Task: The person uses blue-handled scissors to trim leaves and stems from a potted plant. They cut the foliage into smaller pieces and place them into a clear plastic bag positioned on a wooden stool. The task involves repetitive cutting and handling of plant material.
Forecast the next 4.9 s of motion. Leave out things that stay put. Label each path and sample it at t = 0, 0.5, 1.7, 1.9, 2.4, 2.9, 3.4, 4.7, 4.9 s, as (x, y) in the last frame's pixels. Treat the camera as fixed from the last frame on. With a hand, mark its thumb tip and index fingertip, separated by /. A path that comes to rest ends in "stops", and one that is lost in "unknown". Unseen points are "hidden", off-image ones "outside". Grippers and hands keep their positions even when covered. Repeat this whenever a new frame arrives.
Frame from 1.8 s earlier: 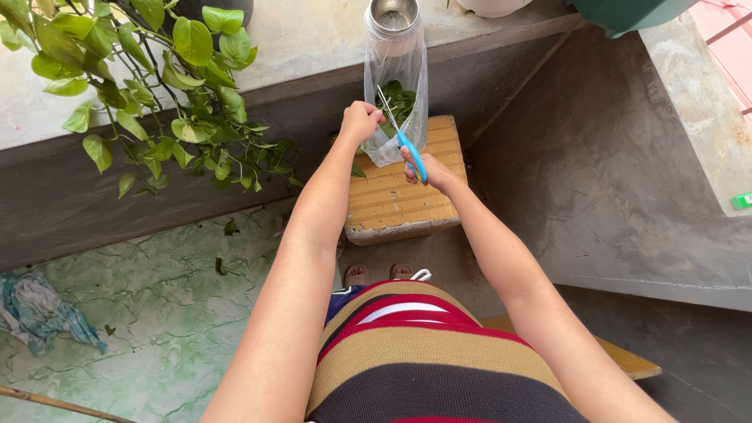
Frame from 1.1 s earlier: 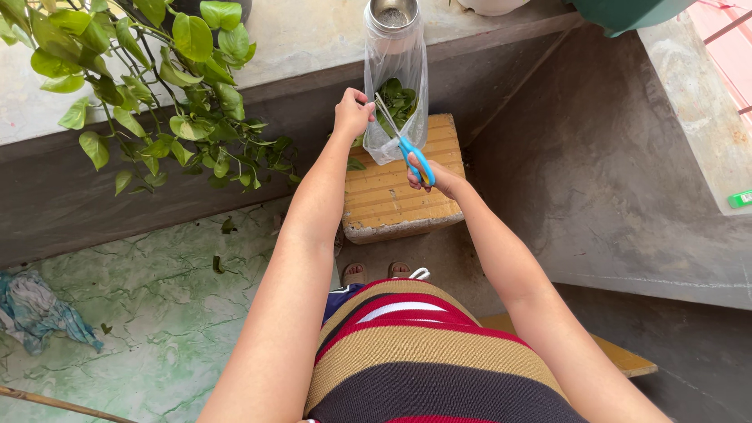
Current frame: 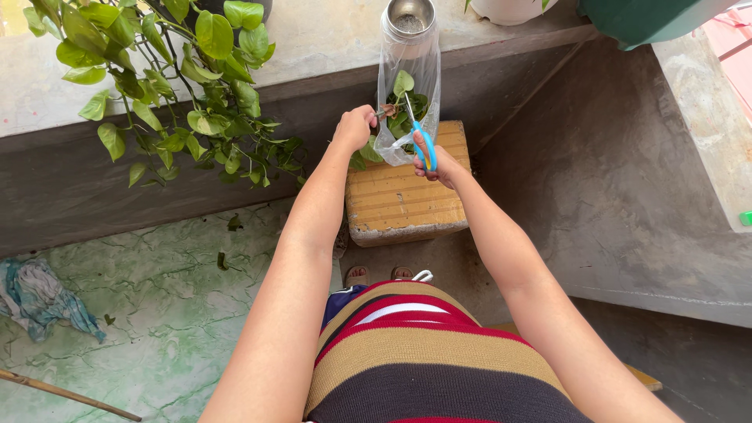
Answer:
blue-handled scissors: (419, 132) (410, 148) (411, 137) (413, 136) (415, 137) (421, 141) (404, 129) (415, 124) (414, 119)
leafy pothos vine cutting: (380, 121) (379, 113) (380, 127) (374, 129) (372, 127) (374, 126) (375, 129) (383, 115) (380, 92)
left hand: (370, 114)/(372, 123) (373, 99)/(375, 111) (384, 108)/(383, 117) (370, 119)/(372, 123) (367, 104)/(369, 108) (371, 107)/(370, 107) (379, 107)/(377, 108) (388, 89)/(385, 86) (382, 89)/(368, 71)
right hand: (419, 130)/(422, 162) (410, 152)/(417, 183) (408, 143)/(421, 169) (412, 140)/(423, 167) (413, 141)/(420, 170) (424, 144)/(426, 177) (405, 131)/(414, 164) (421, 124)/(421, 162) (421, 119)/(423, 152)

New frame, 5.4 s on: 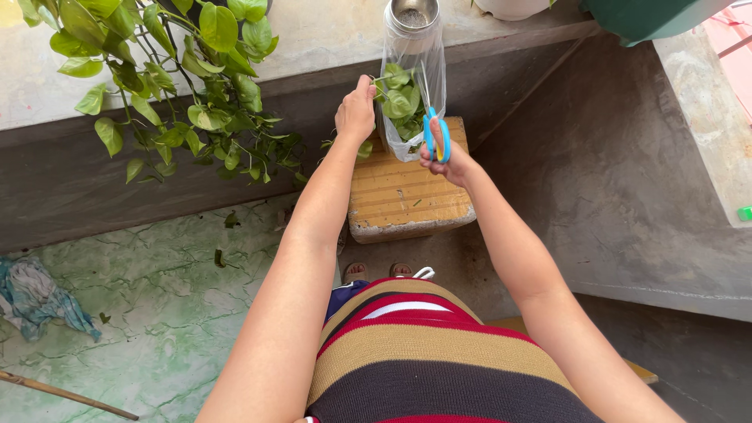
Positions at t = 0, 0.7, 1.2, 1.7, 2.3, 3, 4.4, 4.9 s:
blue-handled scissors: (431, 116) (416, 123) (409, 136) (413, 130) (415, 134) (414, 127) stops
leafy pothos vine cutting: (389, 94) (386, 115) (382, 116) (384, 120) (384, 133) (385, 133) (379, 121) (388, 141)
left hand: (371, 85)/(367, 90) (374, 97)/(370, 104) (371, 92)/(368, 101) (379, 96)/(376, 105) (381, 95)/(380, 105) (388, 101)/(385, 111) (367, 110)/(368, 109) (405, 114)/(400, 117)
right hand: (437, 115)/(430, 151) (419, 123)/(420, 152) (412, 139)/(414, 174) (414, 133)/(422, 163) (422, 134)/(423, 174) (419, 130)/(423, 158) (415, 128)/(418, 153) (401, 141)/(409, 160)

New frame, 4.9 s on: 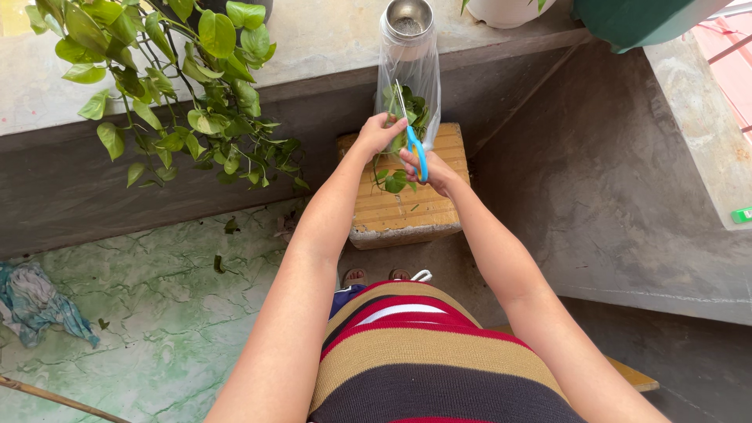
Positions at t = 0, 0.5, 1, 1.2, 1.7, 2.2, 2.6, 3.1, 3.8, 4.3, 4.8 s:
leafy pothos vine cutting: (389, 147) (390, 127) (386, 132) (387, 137) (386, 122) (390, 114) (390, 126) (384, 135) (379, 133) (385, 123) (384, 121)
left hand: (405, 120)/(401, 124) (388, 110)/(391, 122) (381, 108)/(380, 115) (388, 116)/(387, 121) (373, 116)/(373, 120) (381, 100)/(379, 103) (387, 105)/(385, 110) (385, 104)/(381, 104) (379, 118)/(372, 114) (383, 105)/(381, 104) (372, 116)/(373, 120)
right hand: (401, 147)/(409, 165) (411, 141)/(411, 162) (414, 145)/(419, 180) (411, 139)/(413, 168) (418, 130)/(426, 165) (415, 142)/(423, 177) (414, 132)/(415, 158) (413, 148)/(423, 182) (421, 137)/(418, 159) (408, 151)/(416, 179) (427, 123)/(433, 161)

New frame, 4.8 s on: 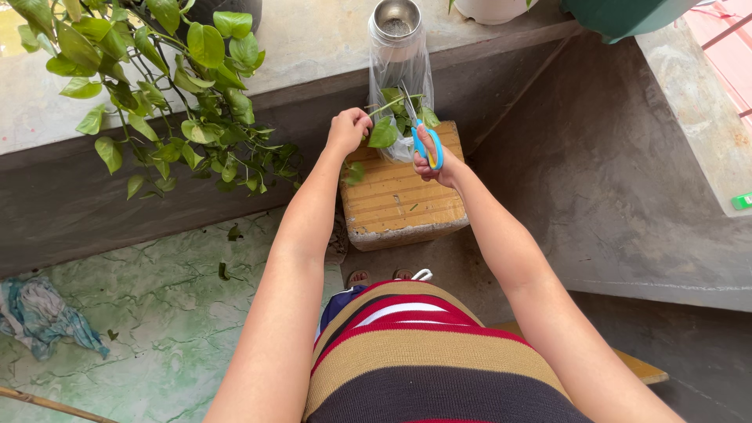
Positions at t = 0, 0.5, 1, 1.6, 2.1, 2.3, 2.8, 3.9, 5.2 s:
blue-handled scissors: (418, 126) (412, 127) (411, 148) (409, 136) (404, 142) (406, 141) (414, 129) (406, 141) (408, 141)
leafy pothos vine cutting: (381, 122) (376, 114) (384, 117) (386, 120) (374, 114) (373, 112) (376, 106) (366, 97) (379, 115)
left hand: (369, 117)/(370, 121) (366, 111)/(367, 115) (370, 106)/(372, 114) (376, 110)/(379, 118) (370, 102)/(371, 109) (364, 96)/(365, 105) (363, 116)/(367, 109) (364, 101)/(366, 105) (368, 104)/(367, 107)
right hand: (423, 123)/(430, 161) (421, 119)/(422, 159) (412, 151)/(421, 188) (409, 138)/(419, 169) (408, 141)/(420, 176) (410, 140)/(422, 176) (417, 127)/(427, 162) (405, 145)/(417, 179) (408, 144)/(417, 179)

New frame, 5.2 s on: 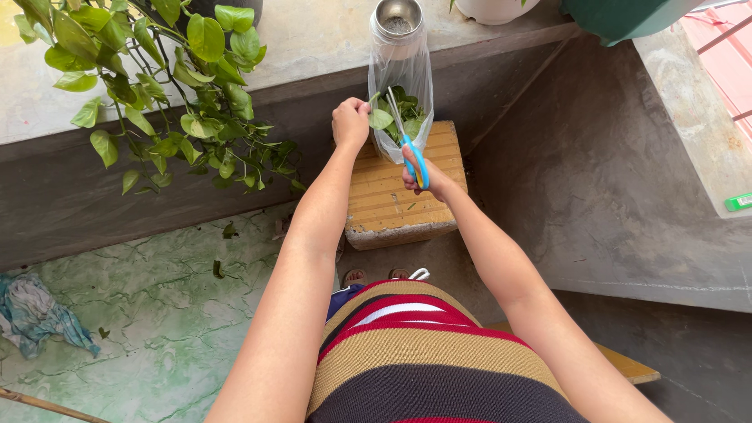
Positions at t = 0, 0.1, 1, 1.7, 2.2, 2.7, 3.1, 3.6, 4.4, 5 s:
blue-handled scissors: (407, 141) (405, 147) (403, 136) (416, 129) (408, 168) (421, 227) (423, 231) (431, 214) (307, 178) (283, 171)
left hand: (366, 103)/(365, 107) (362, 100)/(360, 105) (383, 112)/(382, 114) (380, 94)/(375, 95) (354, 129)/(351, 131) (388, 212)/(387, 210) (399, 216)/(395, 211) (349, 193)/(345, 194) (267, 144)/(274, 146) (228, 120)/(223, 111)
right hand: (406, 144)/(415, 178) (405, 151)/(414, 184) (407, 136)/(416, 173) (413, 131)/(420, 165) (408, 181)/(425, 198) (416, 238)/(434, 257) (416, 239)/(427, 262) (422, 221)/(422, 240) (300, 195)/(324, 216) (275, 192)/(299, 206)

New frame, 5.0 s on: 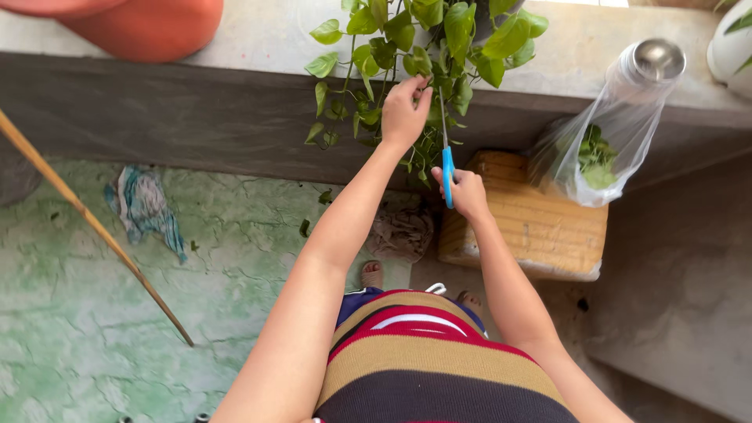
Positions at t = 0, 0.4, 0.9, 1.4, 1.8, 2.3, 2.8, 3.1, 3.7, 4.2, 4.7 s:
blue-handled scissors: (447, 153) (470, 145) (517, 86) (525, 83) (518, 115) (517, 97) (523, 97) (517, 93) (519, 90) (523, 55) (528, 40)
left hand: (428, 87)/(425, 77) (457, 56)/(463, 39) (477, 34)/(469, 35) (451, 30)/(443, 27) (442, 16)/(447, 3) (427, 25)/(424, 11) (446, 51)/(440, 34) (463, 40)/(436, 33) (459, 58)/(445, 47) (447, 25)/(439, 30) (440, 29)/(437, 32)
right hand: (434, 170)/(444, 190) (455, 161)/(465, 189) (521, 92)/(509, 124) (530, 91)/(518, 122) (521, 132)/(530, 167) (509, 115)/(521, 150) (510, 119)/(524, 144) (509, 116)/(526, 138) (512, 114)/(521, 133) (529, 65)/(525, 93) (527, 58)/(546, 82)

